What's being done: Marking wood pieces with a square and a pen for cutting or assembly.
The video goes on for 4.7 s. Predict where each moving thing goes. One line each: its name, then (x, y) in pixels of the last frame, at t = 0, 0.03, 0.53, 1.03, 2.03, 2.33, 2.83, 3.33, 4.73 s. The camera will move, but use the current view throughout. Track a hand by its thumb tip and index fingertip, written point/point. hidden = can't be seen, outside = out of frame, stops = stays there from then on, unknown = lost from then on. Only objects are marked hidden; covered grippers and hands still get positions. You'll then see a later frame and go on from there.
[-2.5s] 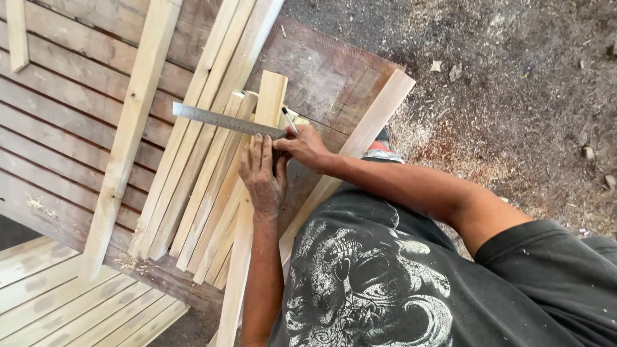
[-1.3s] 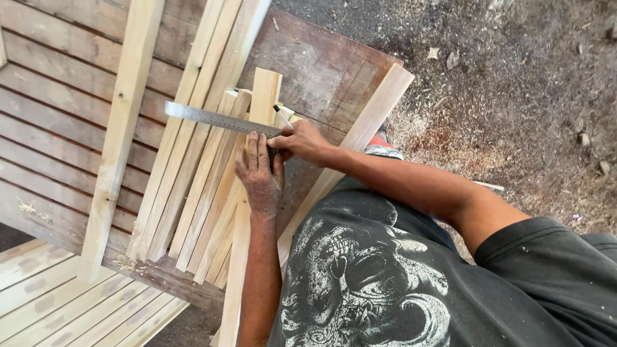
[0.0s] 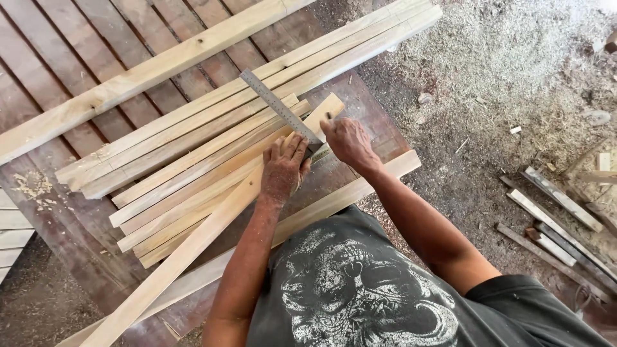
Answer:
metal try square: (287, 116) (286, 115) (356, 100) (411, 88) (396, 84) (389, 134) (307, 167) (301, 160) (294, 157)
pen with black cap: (330, 119) (332, 121) (391, 133) (439, 127) (415, 126) (383, 150) (338, 175) (352, 133) (317, 154)
long wooden plank: (220, 220) (220, 220) (214, 227) (226, 224) (217, 207) (212, 212) (215, 223) (212, 210) (210, 202)
left hand: (308, 162)/(305, 139) (308, 161)/(304, 139) (268, 203)/(245, 173) (205, 265)/(193, 245) (253, 194)/(236, 170) (276, 193)/(246, 161) (281, 173)/(284, 173) (277, 162)/(269, 146) (277, 160)/(265, 149)
right hand: (324, 125)/(332, 142) (324, 124)/(336, 147) (377, 129)/(370, 137) (423, 120)/(413, 127) (394, 121)/(395, 111) (370, 147)/(369, 150) (330, 185)/(339, 180) (340, 125)/(330, 128) (302, 153)/(301, 144)

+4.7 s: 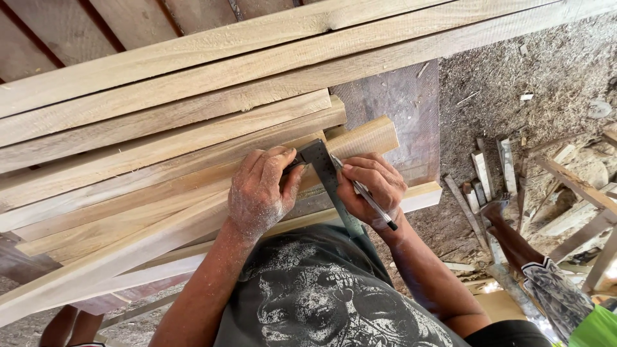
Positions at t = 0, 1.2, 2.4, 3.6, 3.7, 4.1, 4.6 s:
metal try square: (330, 181) (329, 182) (425, 167) (447, 158) (449, 154) (460, 161) (456, 140)
pen with black cap: (365, 194) (364, 199) (456, 188) (465, 188) (470, 186) (461, 188) (457, 155)
long wooden plank: (188, 227) (186, 231) (146, 221) outside stops
long wooden plank with bark edge: (198, 258) (198, 258) (198, 258) (198, 258) (198, 258) (218, 244) (236, 208)
left hand: (299, 167)/(290, 152) (298, 165)/(289, 150) (155, 243)/(108, 229) (225, 186)/(196, 155) (227, 189)/(198, 159) (225, 225)/(194, 198) (167, 239)/(144, 214)
right hand: (340, 172)/(348, 169) (342, 176)/(345, 175) (433, 178)/(418, 184) (445, 171)/(433, 169) (445, 168)/(432, 168) (443, 172)/(437, 166) (434, 145)/(430, 142)

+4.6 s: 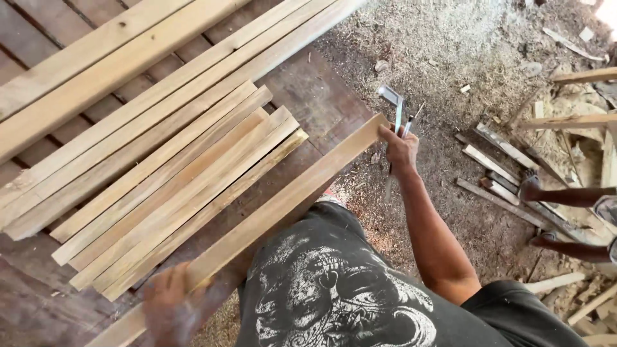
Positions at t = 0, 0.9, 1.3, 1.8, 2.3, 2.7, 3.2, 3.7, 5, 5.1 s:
metal try square: (398, 118) (286, 163) (269, 89) (297, 108) (308, 88) (312, 89) (308, 89) (308, 89) (300, 84) (297, 84)
pen with black cap: (407, 127) (321, 178) (357, 161) (336, 137) (340, 128) (344, 129) (342, 128) (352, 115) (344, 113) (342, 114)
long wooden plank with bark edge: (246, 232) (213, 182) (213, 182) (225, 165) (227, 157) (232, 156) (231, 157) (218, 165) (203, 175) (201, 176)
left hand: (207, 284)/(185, 265) (239, 174)/(259, 182) (284, 161)/(280, 147) (304, 161)/(300, 143) (310, 146)/(320, 122) (313, 143)/(320, 123) (311, 143)/(318, 122) (311, 142)/(315, 121) (306, 145)/(310, 121) (304, 142)/(309, 120)
right hand: (383, 128)/(384, 130) (312, 167)/(329, 162) (335, 167)/(329, 146) (317, 144)/(313, 149) (320, 132)/(314, 134) (324, 131)/(317, 134) (322, 129)/(314, 133) (337, 109)/(332, 106) (331, 110)/(327, 109) (331, 113)/(328, 114)

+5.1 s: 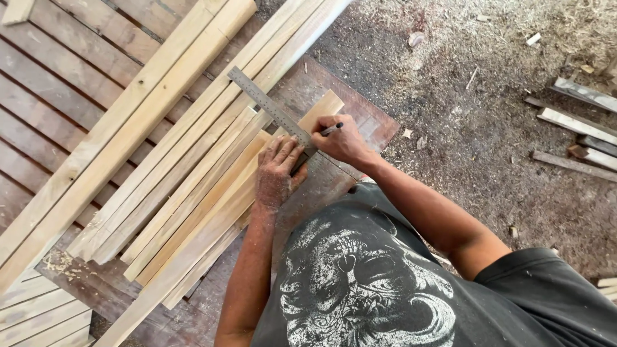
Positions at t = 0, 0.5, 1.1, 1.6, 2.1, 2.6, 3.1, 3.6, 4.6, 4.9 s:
metal try square: (280, 116) (316, 99) (411, 48) (429, 34) (348, 134) (298, 176) (283, 160) (294, 153) stops
pen with black cap: (330, 130) (367, 122) (436, 89) (455, 63) (364, 129) (327, 172) (341, 132) (322, 145) (316, 144) (317, 145)
long wooden plank with bark edge: (218, 224) (220, 218) (199, 223) (195, 233) (213, 256) (217, 239) (219, 218) (226, 216) stops
left hand: (304, 166)/(300, 146) (279, 194)/(253, 175) (192, 214)/(183, 214) (218, 226)/(196, 213) (274, 216)/(240, 196) (269, 178)/(264, 164) (268, 164)/(257, 152) (278, 156)/(268, 145) stops
right hand: (318, 134)/(317, 134) (350, 126)/(343, 138) (418, 83)/(404, 87) (425, 73)/(432, 50) (357, 130)/(357, 126) (321, 179)/(321, 174) (329, 124)/(324, 132) (306, 146)/(302, 137) (298, 145)/(292, 136) (300, 145)/(294, 138)

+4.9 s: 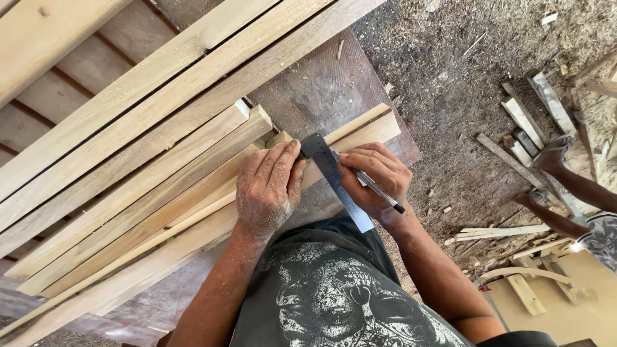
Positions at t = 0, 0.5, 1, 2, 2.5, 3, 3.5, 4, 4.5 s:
metal try square: (331, 173) (331, 173) (331, 177) (356, 198) (382, 189) (418, 162) (460, 114) (385, 108) (293, 113)
pen with black cap: (372, 185) (371, 183) (418, 185) (389, 193) (420, 191) (400, 179) (464, 162) (411, 166) (333, 146)
long wooden plank with bark edge: (202, 233) (201, 236) (177, 259) (146, 252) (7, 282) (65, 231) (95, 204) (118, 239) (162, 189)
left hand: (301, 159)/(294, 140) (303, 160)/(296, 140) (300, 159)/(293, 142) (175, 235)/(125, 231) (24, 312)/(2, 300) unknown
right hand: (342, 164)/(342, 157) (341, 161)/(342, 156) (379, 164)/(377, 163) (343, 192)/(348, 192) (366, 176)/(370, 179) (366, 184)/(364, 163) (418, 168)/(427, 141) (377, 163)/(384, 143) (312, 158)/(307, 141)

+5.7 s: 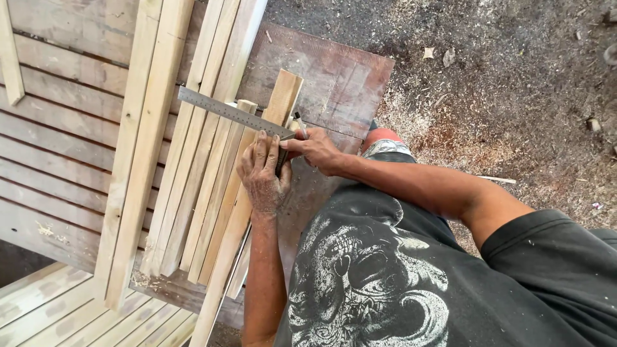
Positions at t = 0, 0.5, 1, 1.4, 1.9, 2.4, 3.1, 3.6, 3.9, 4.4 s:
metal try square: (251, 120) (247, 121) (244, 116) (235, 118) (232, 120) (269, 85) (329, 10) outside (306, 168) (267, 159)
pen with black cap: (302, 126) (297, 124) (297, 108) (296, 117) (292, 109) (331, 84) (374, 20) outside (302, 131) (301, 152)
long wooden plank with bark edge: (238, 217) (237, 222) (233, 228) (229, 237) (227, 243) (228, 243) (207, 257) (232, 255) (244, 257) (244, 257)
left hand: (286, 162)/(275, 138) (285, 162)/(273, 138) (285, 160)/(270, 133) (283, 163)/(267, 136) (280, 165)/(264, 137) (269, 195)/(231, 190) (211, 240)/(196, 247) (250, 245)/(220, 242) (289, 201)/(254, 186) (248, 173)/(244, 165)
right hand: (284, 144)/(280, 145) (283, 136)/(285, 147) (278, 115)/(275, 108) (278, 122)/(274, 120) (277, 120)/(282, 121) (308, 92)/(309, 105) (358, 30)/(352, 47) (386, 16)/outside (298, 127)/(307, 125) (303, 167)/(305, 153)

